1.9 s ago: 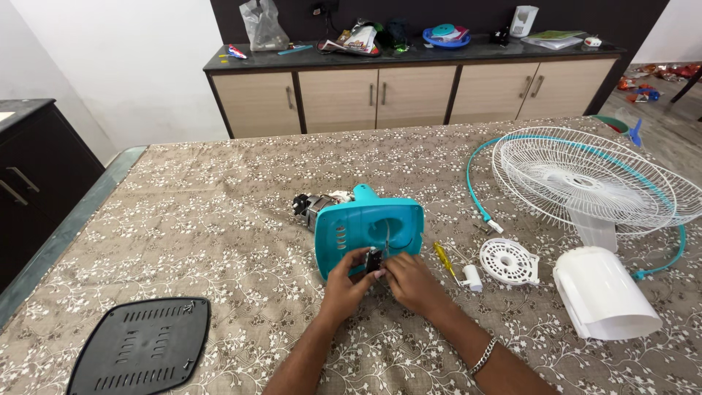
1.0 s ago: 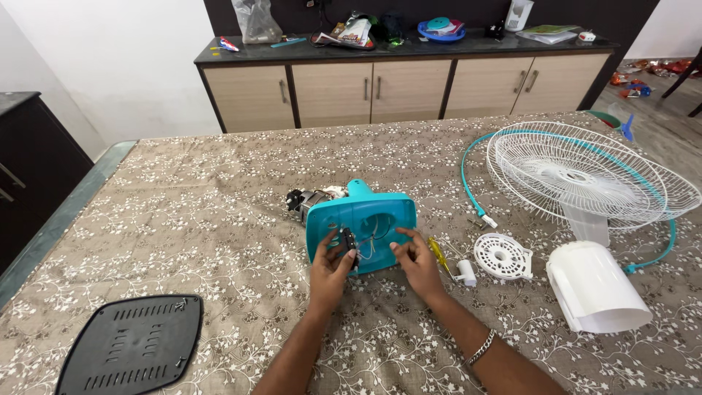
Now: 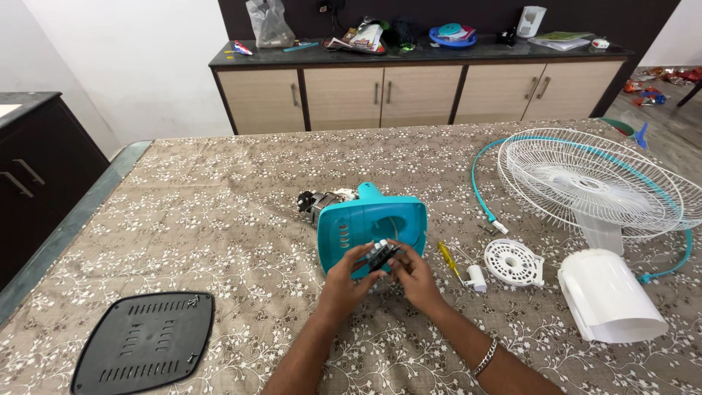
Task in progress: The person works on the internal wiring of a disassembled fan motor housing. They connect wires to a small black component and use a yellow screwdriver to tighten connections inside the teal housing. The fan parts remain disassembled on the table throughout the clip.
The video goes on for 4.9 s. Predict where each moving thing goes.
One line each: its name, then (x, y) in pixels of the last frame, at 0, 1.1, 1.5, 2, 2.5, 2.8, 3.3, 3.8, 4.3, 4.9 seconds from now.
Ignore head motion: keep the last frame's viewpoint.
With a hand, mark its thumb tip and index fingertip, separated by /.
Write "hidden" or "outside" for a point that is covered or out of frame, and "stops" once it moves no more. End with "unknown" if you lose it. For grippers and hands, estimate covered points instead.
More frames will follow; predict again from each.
teal fan base housing: (372, 233) (381, 232) (386, 233) (389, 237) (387, 237) (387, 238) (388, 238) (388, 236) (382, 238) (380, 238)
black push-button switch block: (382, 255) (387, 246) (369, 248) (361, 250) (358, 247) (359, 247) (360, 248) (361, 246) (353, 246) (351, 247)
left hand: (383, 276)/(369, 244) (336, 249)/(341, 240) (336, 249)/(343, 239) (343, 251)/(346, 240) (358, 259)/(350, 242) (360, 255)/(350, 241) (358, 253)/(349, 238) (359, 253)/(348, 238) (351, 252)/(342, 239) (350, 254)/(344, 243)
right hand: (392, 262)/(388, 244) (400, 247)/(395, 243) (381, 246)/(380, 240) (369, 248)/(373, 241) (366, 248)/(369, 241) (367, 253)/(373, 241) (368, 257)/(372, 242) (372, 258)/(379, 244) (362, 272)/(356, 251) (361, 273)/(357, 252)

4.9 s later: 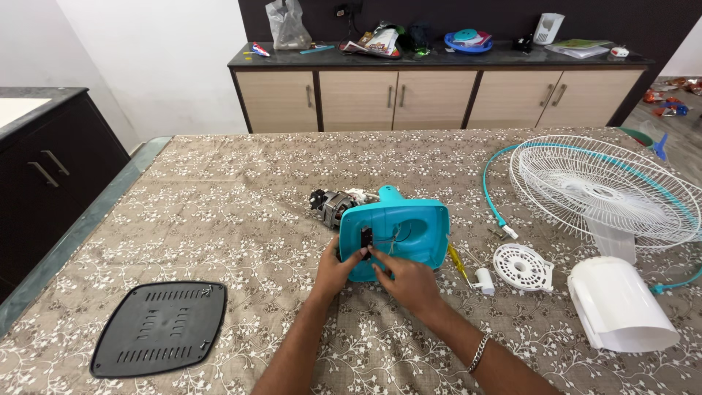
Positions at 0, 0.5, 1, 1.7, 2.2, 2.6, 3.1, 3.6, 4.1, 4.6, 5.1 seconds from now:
small metal screw: hidden hidden hidden (207, 337) (267, 310) (318, 288) (383, 258) (381, 259) (377, 246) (371, 234) (369, 231)
left hand: (363, 251)/(357, 239) (324, 253)/(309, 229) (206, 349)/(202, 335) (206, 340)/(202, 338) (302, 281)/(303, 274) (381, 264)/(376, 258) (373, 264)/(377, 256) (365, 242)/(340, 222) (369, 239)/(353, 230) stops
right hand: (374, 269)/(371, 248) (372, 272)/(369, 255) (371, 272)/(375, 265) (374, 274)/(377, 267) (375, 271)/(374, 264) (388, 262)/(381, 253) (389, 263)/(385, 261) (389, 265)/(385, 258) (383, 254)/(380, 246) (377, 239)/(373, 233) (376, 236)/(373, 233)

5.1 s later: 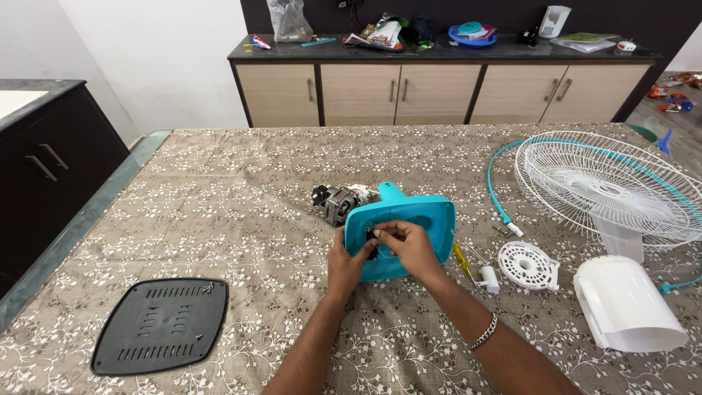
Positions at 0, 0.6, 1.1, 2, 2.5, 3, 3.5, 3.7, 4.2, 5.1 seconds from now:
yellow screwdriver: (463, 262) (463, 262) (463, 262) (463, 262) (463, 262) (464, 262) (462, 239) (491, 216) (397, 263) (396, 255)
right hand: (379, 234)/(377, 231) (377, 231)/(374, 229) (376, 229)/(383, 228) (371, 239)/(384, 232) (429, 233)/(440, 242) (462, 260)/(468, 258) (461, 249)/(463, 239) (483, 218)/(485, 215) (388, 267)/(392, 256) (384, 255)/(391, 247)

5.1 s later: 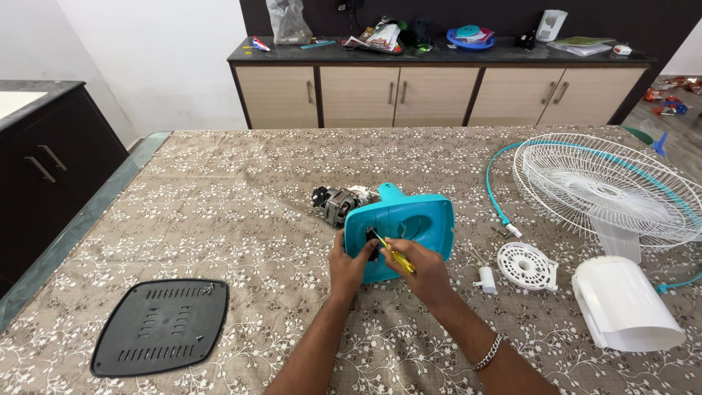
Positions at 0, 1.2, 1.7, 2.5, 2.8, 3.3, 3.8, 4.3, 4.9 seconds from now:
yellow screwdriver: (396, 256) (388, 251) (385, 245) (390, 247) stops
right hand: (384, 256)/(392, 248) (388, 261)/(388, 244) (387, 262)/(383, 243) (391, 268)/(387, 258) (396, 269)/(386, 258) (394, 278)/(387, 269) (396, 273)/(393, 264) (389, 274)/(385, 268) (386, 277)/(383, 270)

